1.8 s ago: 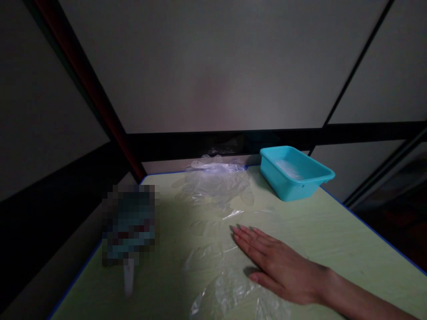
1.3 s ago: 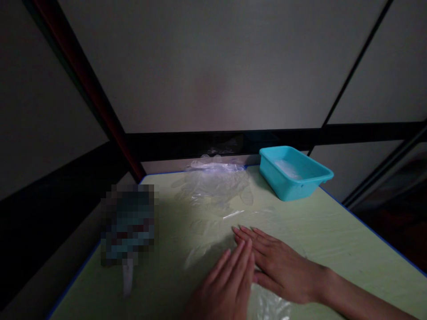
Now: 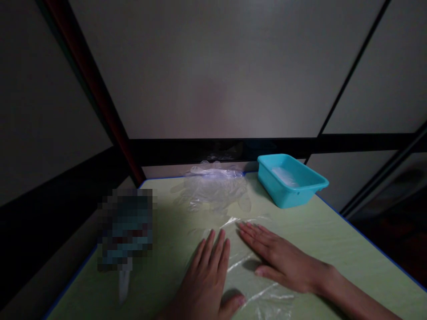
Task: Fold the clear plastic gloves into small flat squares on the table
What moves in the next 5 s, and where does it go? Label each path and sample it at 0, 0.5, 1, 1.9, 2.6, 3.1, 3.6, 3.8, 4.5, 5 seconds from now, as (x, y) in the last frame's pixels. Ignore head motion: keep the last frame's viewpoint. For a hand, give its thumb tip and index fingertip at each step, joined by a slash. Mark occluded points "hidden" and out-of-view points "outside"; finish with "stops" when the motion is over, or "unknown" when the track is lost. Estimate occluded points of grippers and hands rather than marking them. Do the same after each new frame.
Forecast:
clear plastic glove: (239, 268) (239, 268) (239, 268) (239, 268) (239, 268) (239, 268) (239, 268) (240, 277) (238, 280) (237, 275)
left hand: (240, 299)/(232, 244) (229, 267)/(227, 231) (224, 255)/(220, 225) (212, 247)/(215, 219) unknown
right hand: (255, 277)/(240, 233) (257, 291)/(239, 236) (225, 285)/(214, 233) (278, 235)/(266, 209) outside/(221, 280) (273, 289)/(254, 247) outside/(277, 297) outside outside outside

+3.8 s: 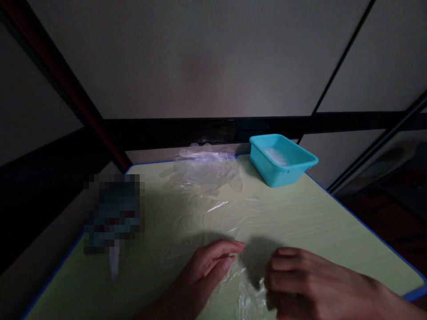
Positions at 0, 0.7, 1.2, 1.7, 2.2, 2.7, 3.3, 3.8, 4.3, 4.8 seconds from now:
clear plastic glove: (225, 251) (224, 253) (223, 249) (222, 239) (222, 236) stops
left hand: (230, 259)/(243, 253) (229, 252)/(241, 254) (230, 250)/(240, 255) (226, 250)/(224, 233) (213, 243)/(216, 233) (208, 249)/(220, 236) (228, 275)/(242, 280) (228, 273)/(241, 279) (228, 282)/(235, 237) (232, 295)/(239, 242)
right hand: (275, 318)/(282, 311) outside (259, 290)/(262, 296) (246, 247)/(243, 255) (253, 247)/(240, 229) (251, 229)/(246, 231) (247, 252)/(244, 260) (267, 235)/(276, 238) (247, 238)/(249, 241) (248, 243)/(251, 249)

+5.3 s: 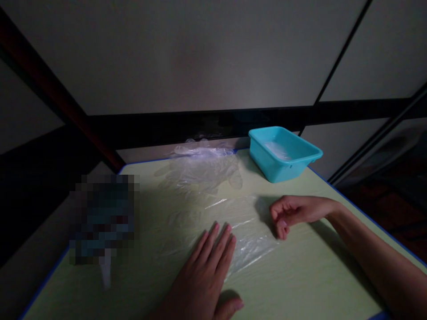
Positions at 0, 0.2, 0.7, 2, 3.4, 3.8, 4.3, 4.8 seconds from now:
left hand: (232, 299)/(239, 241) (234, 300)/(242, 245) (232, 295)/(241, 242) (236, 299)/(236, 251) (230, 295)/(239, 243) (228, 294)/(238, 245) (223, 293)/(237, 246) (188, 212)/(192, 196)
right hand: (276, 229)/(280, 232) (256, 236)/(258, 238) (252, 257)/(258, 260) (231, 301)/(217, 232) unknown

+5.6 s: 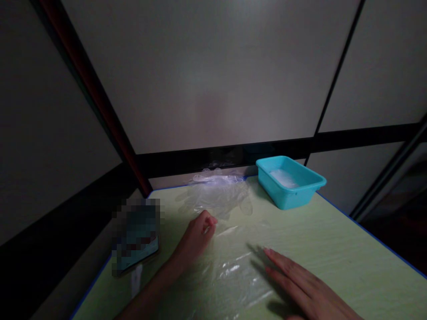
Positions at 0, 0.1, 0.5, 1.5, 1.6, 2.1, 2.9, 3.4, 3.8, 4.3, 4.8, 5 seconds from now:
clear plastic glove: (231, 263) (230, 263) (229, 267) (232, 266) (231, 266) (229, 264) (222, 265) (218, 270) (213, 274) (207, 275) (211, 276) (217, 278)
left hand: (211, 224)/(213, 229) (214, 238)/(216, 244) (219, 260)/(224, 242) (223, 283)/(226, 242) (222, 282)/(225, 240) (202, 248)/(208, 229) (202, 248)/(207, 225) (203, 246)/(206, 225) (202, 247)/(207, 225) (203, 249)/(208, 228) (206, 252)/(212, 229) (212, 263)/(221, 240)
right hand: outside/(266, 269) (288, 312)/(268, 271) (244, 262)/(233, 235) (243, 266)/(231, 228) (245, 264)/(232, 227) (257, 258)/(242, 247) (261, 273)/(245, 268) (262, 306)/(242, 299) outside outside (254, 292)/(237, 275) (257, 290)/(246, 287)

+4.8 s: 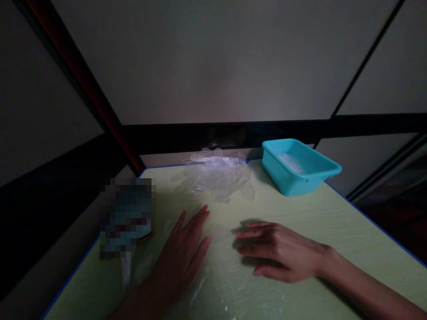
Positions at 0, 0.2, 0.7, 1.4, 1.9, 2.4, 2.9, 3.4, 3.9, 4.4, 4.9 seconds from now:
clear plastic glove: (210, 265) (218, 268) (229, 258) (245, 259) (242, 257) stops
left hand: (204, 236)/(211, 214) (212, 250)/(222, 225) (257, 313)/(267, 299) (225, 265)/(234, 245) (215, 248)/(213, 217) (219, 268)/(227, 229) outside/(275, 310) (228, 223)/(256, 234) (221, 212)/(252, 231) (224, 212)/(251, 231) (225, 214)/(250, 232)
right hand: (257, 282)/(238, 261) (261, 280)/(247, 274) (259, 239)/(245, 235) (257, 224)/(246, 219) (247, 254)/(235, 215) unknown

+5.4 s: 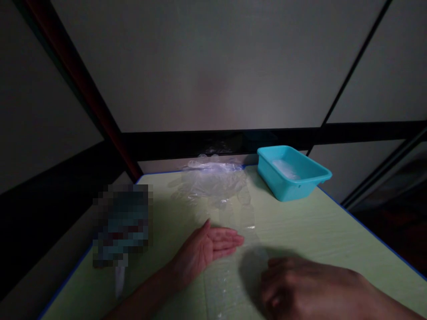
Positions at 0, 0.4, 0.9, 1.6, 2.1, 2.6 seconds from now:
left hand: (215, 218)/(238, 235) (218, 220)/(240, 238) (219, 219)/(241, 237) (220, 221)/(243, 241) stops

